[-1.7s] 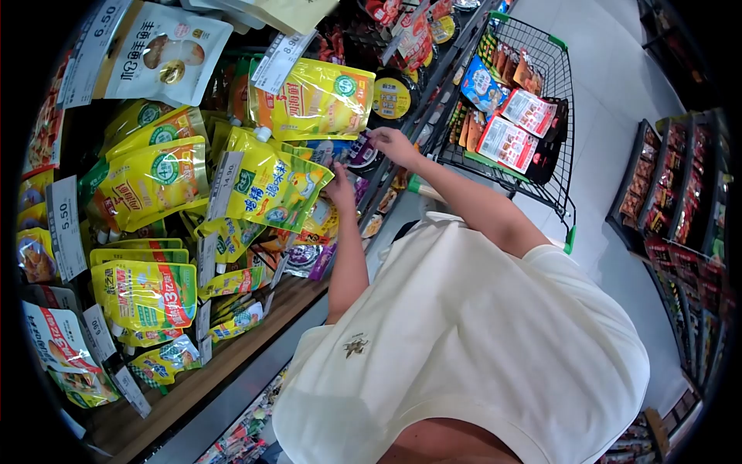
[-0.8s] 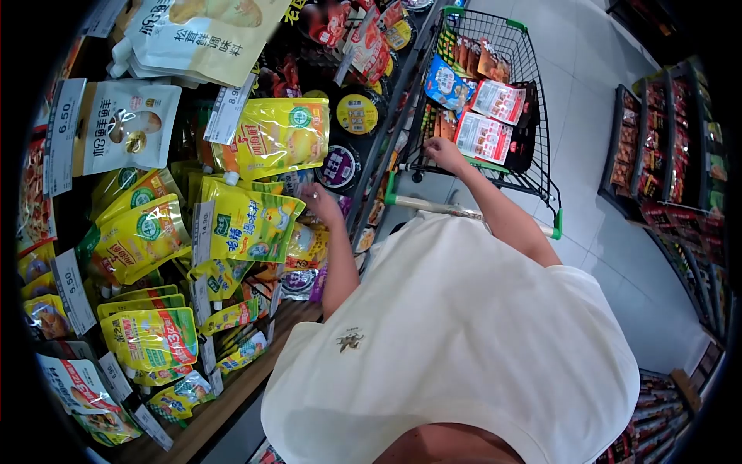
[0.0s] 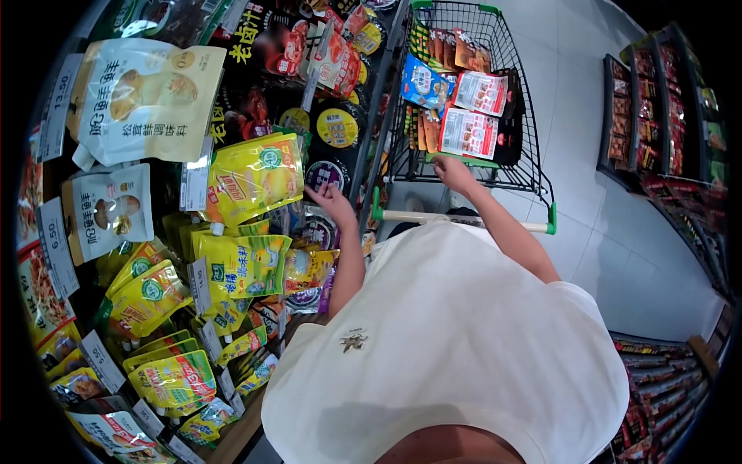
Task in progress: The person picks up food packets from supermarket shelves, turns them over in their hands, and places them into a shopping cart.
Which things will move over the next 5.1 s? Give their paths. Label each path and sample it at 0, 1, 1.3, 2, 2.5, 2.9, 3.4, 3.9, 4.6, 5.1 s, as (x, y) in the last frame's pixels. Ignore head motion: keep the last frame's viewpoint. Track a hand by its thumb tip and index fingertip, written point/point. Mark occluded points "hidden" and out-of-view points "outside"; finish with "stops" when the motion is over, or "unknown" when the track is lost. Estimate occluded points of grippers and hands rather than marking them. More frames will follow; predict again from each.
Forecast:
blue seasoning packet: (425, 85) (426, 82) (429, 82) (437, 93) (393, 153) (329, 196) (318, 204) (301, 207) (297, 208) (294, 212)
left hand: (330, 185)/(305, 186) (411, 90)/(409, 94) (409, 87)/(408, 94) (425, 101)/(428, 103) (356, 168)/(358, 164) (309, 225)/(311, 220) (309, 235)/(305, 231) (312, 233)/(299, 232) (312, 229)/(300, 227) (320, 231)/(299, 229)
right hand: (436, 167)/(435, 162) (518, 171)/(513, 168) (518, 174)/(513, 170) (504, 161)/(501, 156) (419, 141)/(418, 131) (351, 179)/(348, 170) (318, 186)/(321, 182) (306, 191)/(296, 184) (303, 191)/(296, 183) (296, 205)/(296, 198)

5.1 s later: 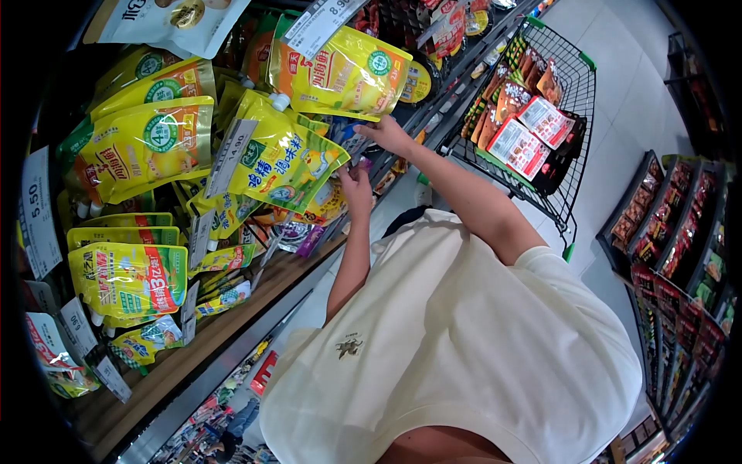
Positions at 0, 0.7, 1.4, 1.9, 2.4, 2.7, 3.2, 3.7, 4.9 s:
blue seasoning packet: (348, 136) (347, 137) (346, 134) (345, 134) (342, 132) (343, 132) (342, 133) (343, 131) (337, 148)
left hand: (362, 168)/(338, 156) (356, 163)/(347, 158) (353, 160)/(350, 159) (352, 160)/(351, 162) (354, 161)/(350, 159) (352, 162)/(350, 161) (353, 159)/(352, 160) (347, 155)/(345, 154) (446, 159)/(444, 148)
right hand: (357, 128)/(357, 122) (349, 124)/(352, 115) (349, 124)/(354, 115) (347, 128)/(352, 118) (341, 126)/(346, 113) (348, 124)/(352, 114) (343, 122)/(348, 112) (351, 125)/(355, 114) (525, 189)/(525, 189)

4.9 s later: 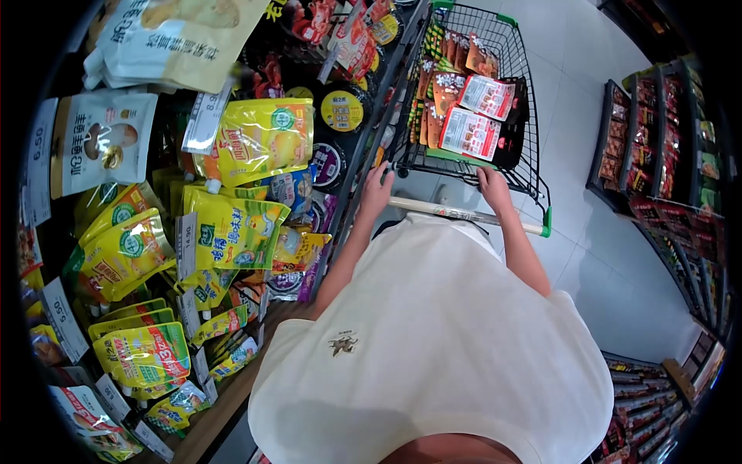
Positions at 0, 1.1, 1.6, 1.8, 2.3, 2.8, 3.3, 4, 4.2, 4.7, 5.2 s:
green-trimmed wire shopping cart: (471, 113) (506, 98) (514, 85) (514, 76) (508, 47) (499, 28) (498, 20) (499, 16) stops
black and red sauce packet with white back label: (478, 135) (478, 135) (478, 135) (478, 135) (478, 135) (478, 135) (478, 135) (478, 135) (478, 135) (489, 89) (491, 84)
left hand: (390, 174)/(386, 163) (397, 149)/(399, 142) (408, 131)/(409, 125) (411, 119)/(412, 115) (420, 87)/(421, 87) (421, 64)/(423, 64) (421, 49)/(424, 50) (424, 38)/(424, 39) (425, 38)/(426, 38) (429, 35)/(430, 36) (431, 32)/(432, 32)
right hand: (479, 172)/(480, 171) (514, 183)/(517, 172) (524, 167)/(526, 156) (526, 157)/(528, 147) (531, 129)/(533, 120) (530, 104)/(531, 95) (529, 87)/(529, 79) (535, 68)/(533, 62) (530, 64)/(529, 63) (519, 76)/(527, 80) (520, 68)/(526, 72)

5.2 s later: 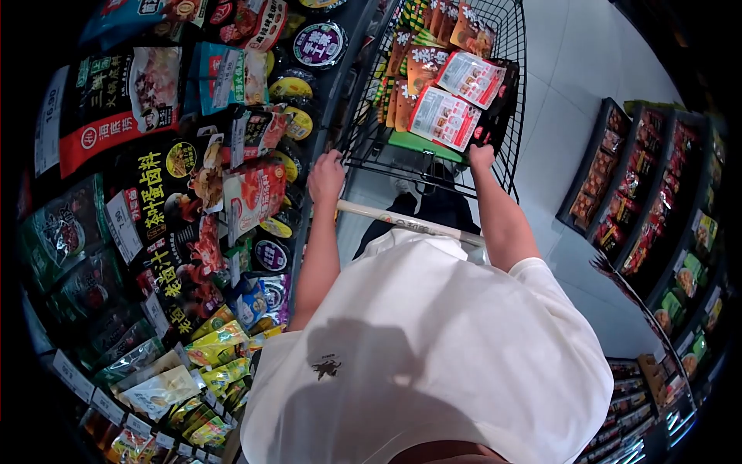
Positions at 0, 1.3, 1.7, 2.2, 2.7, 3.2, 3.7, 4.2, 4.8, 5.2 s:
green-trimmed wire shopping cart: (443, 99) (465, 79) (465, 79) (465, 79) (453, 81) (450, 81) (450, 74) (459, 61) (471, 40) (475, 29)
black and red sauce packet with white back label: (452, 121) (388, 101) (329, 87) (279, 178) (287, 229) (302, 210) (309, 201) (315, 177) (338, 140) (325, 121)
left hand: (335, 162)/(338, 157) (384, 118)/(376, 91) (301, 105)/(307, 98) (251, 209)/(241, 192) (269, 247)/(278, 237) (286, 224)/(296, 217) (292, 215)/(302, 209) (293, 191)/(304, 187) (307, 147)/(315, 145) (297, 129)/(309, 131)
right hand: (473, 146)/(482, 147) (397, 83)/(394, 95) (364, 100)/(353, 112) (376, 138)/(372, 126) (404, 163)/(395, 138) (406, 162)/(394, 136) (413, 152)/(399, 129) (423, 137)/(409, 114) (434, 107)/(424, 88) (437, 81)/(434, 76)

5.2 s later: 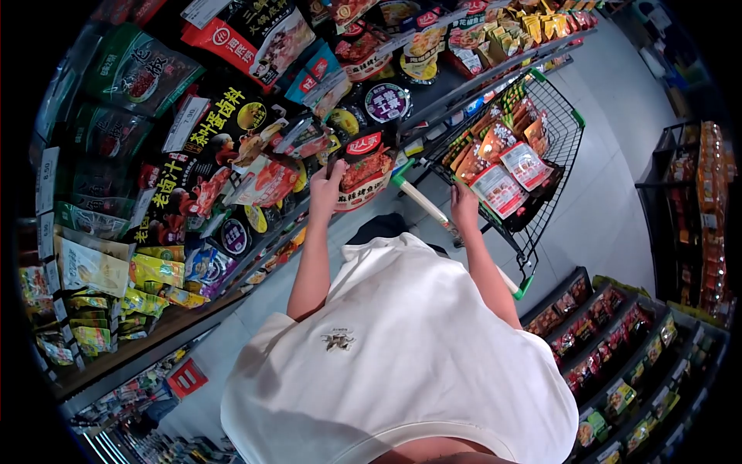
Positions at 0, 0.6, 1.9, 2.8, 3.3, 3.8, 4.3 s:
black and red sauce packet with white back label: (362, 169) (376, 122) (383, 74) (379, 78) (370, 76) (366, 59) (368, 62)
left hand: (340, 161)/(345, 167) (359, 116)/(364, 124) (366, 64)/(368, 76) (368, 67)/(371, 71) (355, 67)/(358, 81) (348, 46)/(356, 72) (355, 72)/(353, 79)
right hand: (455, 188)/(456, 183) (464, 177)/(465, 179) (394, 85)/(396, 57) (393, 79)/(381, 56) (401, 95)/(391, 65) (492, 180)/(498, 172) (511, 205)/(515, 204)

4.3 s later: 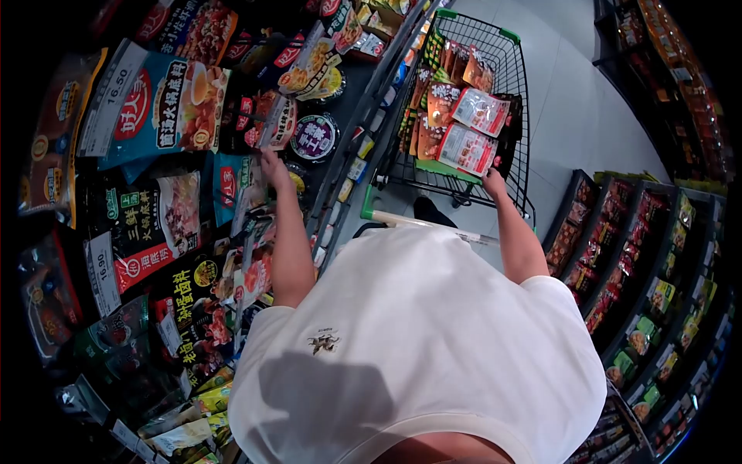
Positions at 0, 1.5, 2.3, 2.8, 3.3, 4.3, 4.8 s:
black and red sauce packet with white back label: (473, 152) (473, 151) (459, 129) (380, 122) (329, 152) (295, 137) (291, 137)
left hand: (262, 147)/(266, 147) (390, 165)/(384, 156) (415, 162)/(408, 138) (360, 135)/(362, 128) (309, 157)/(314, 162) (264, 151)/(279, 164) (265, 146)/(277, 156)
right hand: (482, 175)/(487, 170) (494, 168)/(495, 171) (447, 127)/(444, 147) (384, 147)/(379, 151) (375, 161)/(368, 144) (351, 187)/(341, 165) (360, 185)/(350, 164)

